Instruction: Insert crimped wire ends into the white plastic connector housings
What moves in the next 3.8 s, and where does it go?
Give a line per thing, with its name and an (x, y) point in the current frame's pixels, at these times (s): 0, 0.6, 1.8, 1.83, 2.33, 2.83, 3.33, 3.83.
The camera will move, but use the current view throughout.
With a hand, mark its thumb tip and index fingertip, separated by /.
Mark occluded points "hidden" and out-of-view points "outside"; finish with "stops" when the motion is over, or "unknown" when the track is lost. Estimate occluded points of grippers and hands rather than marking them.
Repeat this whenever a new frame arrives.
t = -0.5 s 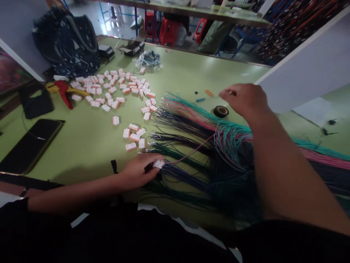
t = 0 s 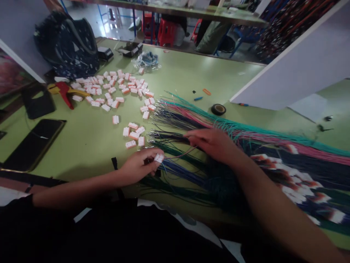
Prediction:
white connector housing with attached wires: (159, 158) (158, 155) (159, 154) (159, 155) (159, 152) (183, 133) (212, 118) (218, 120)
teal crimped wire: (211, 131) (195, 149) (198, 147) (199, 147) hidden hidden hidden hidden
left hand: (159, 161)/(163, 156) (160, 160)/(161, 153) (160, 160)/(164, 152) (160, 160)/(164, 151) (159, 157)/(163, 147) (183, 141)/(193, 133) (206, 128)/(205, 133) (215, 136)/(208, 144)
right hand: (191, 134)/(185, 135) (174, 150)/(169, 151) (167, 153)/(166, 157) (168, 153)/(166, 157) (159, 157)/(163, 142) (182, 157)/(177, 154) (202, 140)/(201, 150) (208, 145)/(203, 142)

